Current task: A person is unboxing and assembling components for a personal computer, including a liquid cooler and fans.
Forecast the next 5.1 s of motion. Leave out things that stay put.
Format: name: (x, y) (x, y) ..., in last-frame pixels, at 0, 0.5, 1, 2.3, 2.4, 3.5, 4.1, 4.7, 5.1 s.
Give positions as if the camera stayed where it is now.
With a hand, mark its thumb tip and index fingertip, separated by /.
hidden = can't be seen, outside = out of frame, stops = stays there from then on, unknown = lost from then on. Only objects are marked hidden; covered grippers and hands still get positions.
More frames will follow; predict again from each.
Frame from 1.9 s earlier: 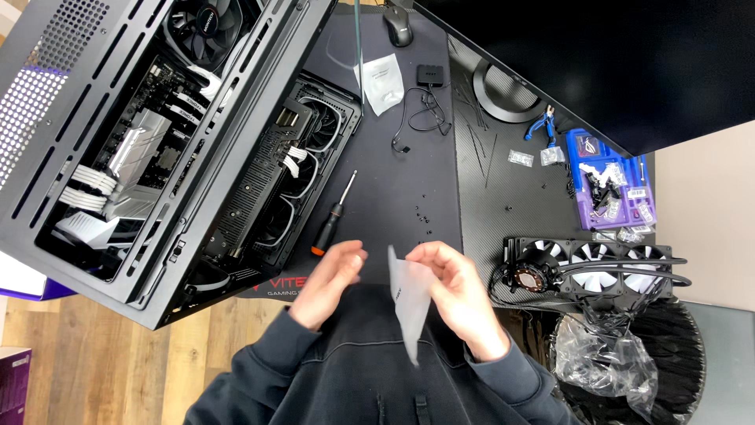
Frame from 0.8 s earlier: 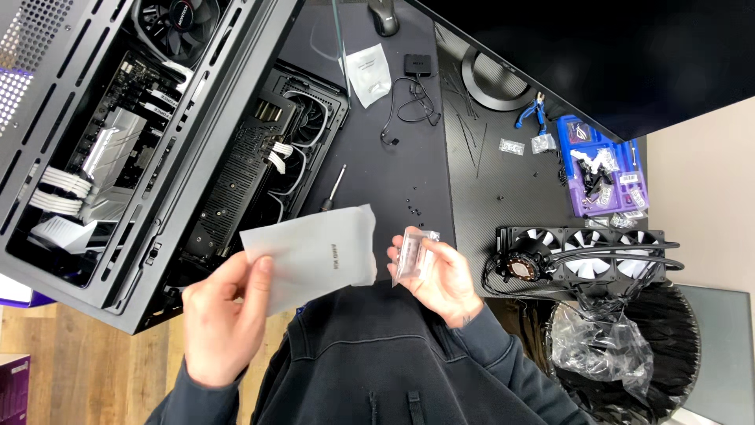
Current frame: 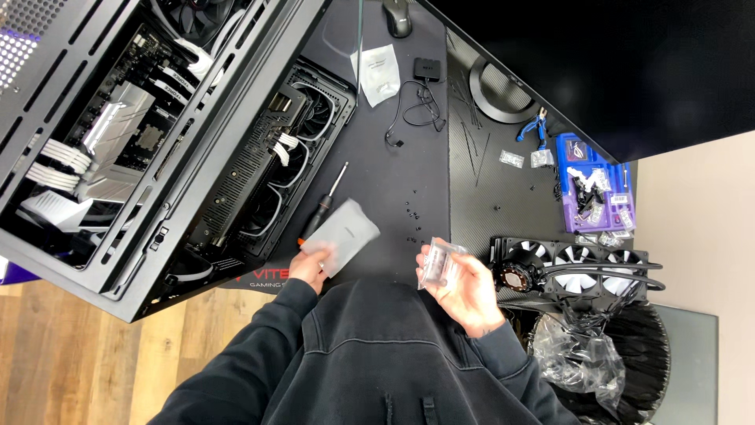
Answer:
frosted plastic pouch: (341, 237) (319, 244) (292, 272) (377, 330) (425, 338) (571, 383) (551, 365) stops
bunch of small clear hardware bags: (440, 263) (395, 230) (358, 230) (366, 233) stops
left hand: (330, 247)/(317, 244) (318, 258)/(299, 254) (280, 294)/(271, 279) (364, 337)/(370, 325) (399, 346)/(401, 336) (440, 368)/(440, 369) (351, 300)/(352, 302) (375, 255)/(365, 232) (353, 234)/(355, 228)
right hand: (451, 254)/(435, 239) (397, 225)/(396, 214) (363, 246)/(372, 209) (401, 351)/(403, 335) (459, 359)/(459, 354) (588, 405)/(587, 413) (441, 389)/(442, 388) (426, 333)/(426, 327) (432, 293)/(430, 286)

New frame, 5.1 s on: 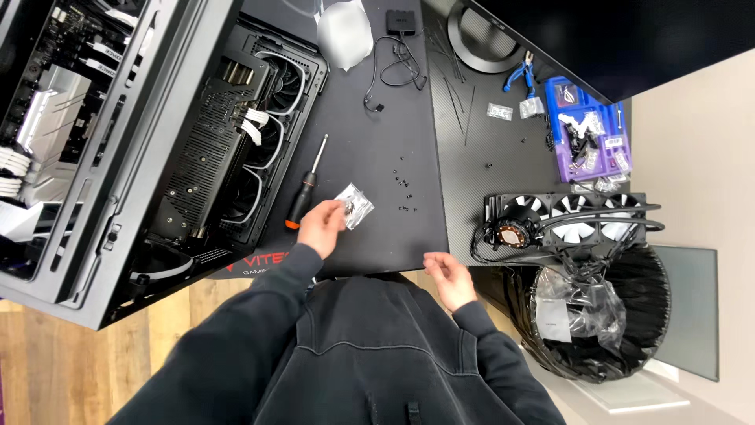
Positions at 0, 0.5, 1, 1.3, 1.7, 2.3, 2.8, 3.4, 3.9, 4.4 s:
small clear bag of black standoffs: hidden (384, 243) (364, 248) (354, 251) (354, 251) (345, 258) (359, 233) (348, 199) (351, 187) (349, 185)
left hand: (341, 212)/(343, 205) (364, 244)/(376, 232) (343, 256)/(358, 243) (332, 257)/(350, 242) (331, 256)/(350, 241) (335, 254)/(345, 254) (337, 231)/(351, 220) (338, 192)/(342, 193) (337, 176)/(339, 186) (336, 175)/(342, 189)
right hand: (428, 262)/(425, 255) (400, 226)/(389, 227) (383, 243)/(375, 246) (371, 249)/(369, 260) (367, 247)/(367, 260) (354, 245)/(352, 256) (351, 208)/(358, 233) (356, 178)/(360, 192) (371, 162)/(369, 177) (371, 178)/(373, 194)

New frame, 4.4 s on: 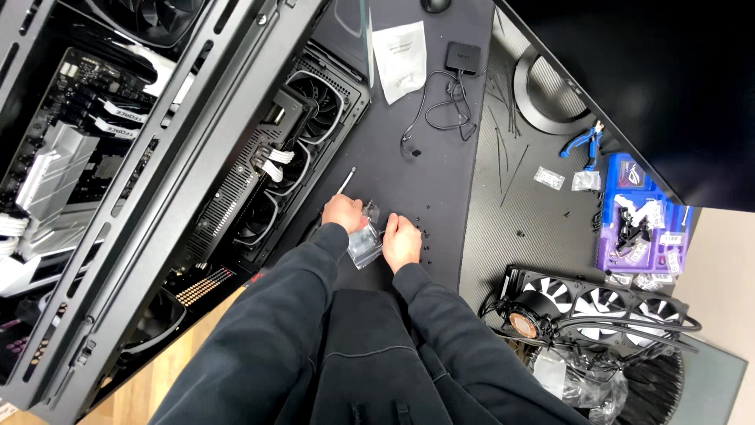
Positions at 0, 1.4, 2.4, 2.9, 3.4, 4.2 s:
small clear bag of black standoffs: (370, 215) (339, 233) (339, 233) (339, 233) (339, 233) hidden
small black standoff screw: hidden hidden outside outside outside (285, 261)
left hand: (360, 203)/(362, 219) (320, 268)/(324, 262) outside outside outside outside
right hand: (394, 216)/(393, 231) (367, 217)/(364, 203) outside outside outside (288, 266)/(288, 281)

